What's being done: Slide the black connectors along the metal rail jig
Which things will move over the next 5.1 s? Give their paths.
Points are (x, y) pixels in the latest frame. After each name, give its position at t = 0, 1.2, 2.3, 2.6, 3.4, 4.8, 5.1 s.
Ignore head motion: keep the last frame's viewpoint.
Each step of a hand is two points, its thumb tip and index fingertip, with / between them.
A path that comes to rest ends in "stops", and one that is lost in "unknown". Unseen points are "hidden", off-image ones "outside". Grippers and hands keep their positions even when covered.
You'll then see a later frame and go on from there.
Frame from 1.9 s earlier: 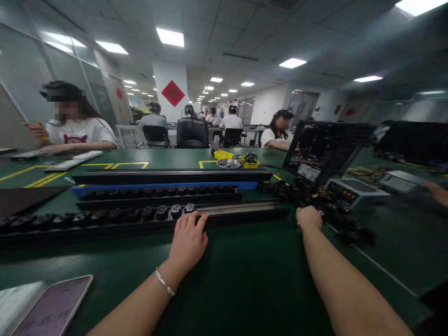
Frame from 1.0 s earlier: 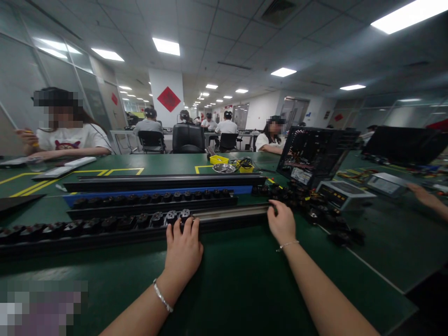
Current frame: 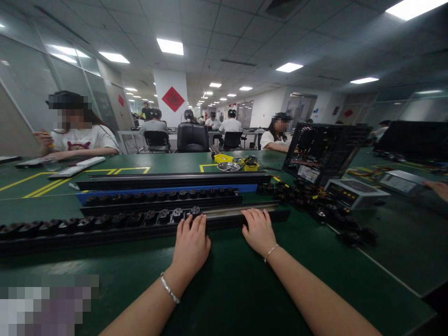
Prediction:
black round connector: (195, 212) (202, 211) (209, 211) (210, 211) (216, 211) (225, 209) (227, 209)
right hand: (246, 224)/(241, 212) (218, 229)/(206, 219) unknown

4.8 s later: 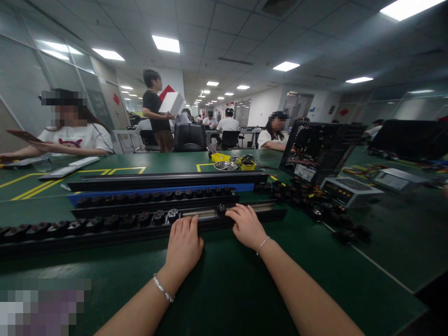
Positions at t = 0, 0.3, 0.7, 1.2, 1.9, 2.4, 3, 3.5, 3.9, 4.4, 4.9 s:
black round connector: (221, 209) (223, 209) (225, 209) (228, 208) (232, 207) (234, 207) (238, 207) (240, 207) (241, 207) (244, 207) (248, 207)
right hand: (237, 224)/(225, 215) (240, 223)/(227, 215) (242, 224)/(230, 215) (245, 222)/(232, 215) (248, 220)/(236, 214) (249, 220)/(237, 214) (252, 220)/(241, 214) (254, 219)/(243, 213) (254, 218)/(244, 214) (257, 217)/(248, 214) (242, 208)/(248, 208)

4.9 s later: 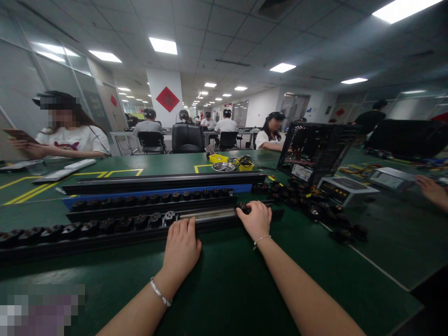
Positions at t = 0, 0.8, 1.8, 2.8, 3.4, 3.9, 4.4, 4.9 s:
black round connector: (245, 208) (248, 209) (249, 208) (255, 206) (262, 206) (270, 205) (277, 204) (284, 203)
right hand: (239, 209)/(245, 209) (244, 208)/(248, 209) (245, 208)/(249, 210) (251, 207)/(255, 208) (257, 206)/(261, 207) (266, 205)/(270, 204) (272, 204)/(275, 204) (278, 204)/(282, 202)

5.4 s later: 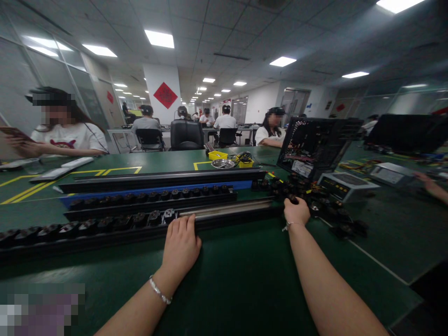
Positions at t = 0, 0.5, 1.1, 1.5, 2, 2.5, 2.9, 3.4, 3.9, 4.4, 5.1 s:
black round connector: (293, 200) (313, 206) hidden hidden hidden hidden hidden hidden hidden hidden hidden
black round connector: (169, 215) (169, 215) (169, 215) (172, 215) (179, 213) (179, 213) (182, 213) (186, 212) (191, 212) (194, 212) (198, 212)
left hand: (195, 234)/(194, 215) (195, 233)/(195, 215) (198, 230)/(194, 214) (190, 224)/(180, 213) (192, 226)/(186, 213) (191, 231)/(185, 213) (192, 232)/(189, 213) (192, 232)/(192, 214) (192, 231)/(189, 215) (192, 231)/(190, 214) (194, 232)/(195, 216)
right hand: (287, 200)/(292, 199) (303, 210)/(315, 208) (286, 202)/(283, 196) (255, 205)/(250, 201) (255, 205)/(250, 200) (255, 205)/(250, 200) (255, 205)/(250, 200) (255, 205)/(250, 200) (255, 205)/(250, 200) (255, 205)/(250, 200) (216, 228)/(206, 216)

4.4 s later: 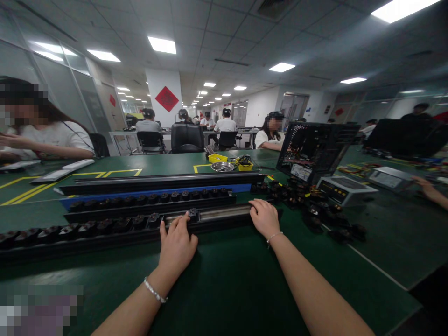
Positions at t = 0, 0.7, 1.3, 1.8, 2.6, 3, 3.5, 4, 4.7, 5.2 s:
black round connector: (193, 215) (197, 214) (199, 213) (202, 214) (211, 213) (213, 213) (217, 213) (225, 212) (233, 209) (238, 209)
left hand: (190, 233)/(189, 216) (193, 235)/(194, 218) (193, 237)/(197, 220) (193, 237)/(196, 218) (195, 233)/(199, 218) (196, 233)/(199, 216) stops
right hand: (254, 208)/(248, 203) (215, 231)/(205, 219) (216, 231)/(203, 219) (219, 229)/(206, 219) (226, 226)/(215, 218) (221, 224)/(216, 218) (212, 214)/(216, 211) (222, 213)/(224, 212) (231, 212)/(234, 210) (235, 211)/(239, 209)

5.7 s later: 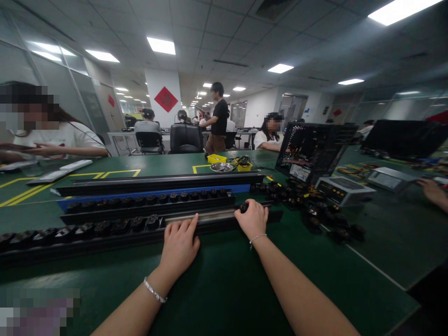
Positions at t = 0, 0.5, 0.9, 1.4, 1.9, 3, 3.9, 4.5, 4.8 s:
black round connector: (244, 208) (249, 206) (254, 205) (256, 205) (263, 205) (268, 204) (275, 203) (282, 203) (284, 203)
right hand: (241, 210)/(245, 203) (246, 210)/(249, 202) (252, 209)/(254, 203) (254, 209)/(257, 203) (260, 208)/(263, 203) (265, 206)/(269, 202) (270, 206)/(274, 201) (277, 205)/(280, 200) (279, 205)/(282, 200)

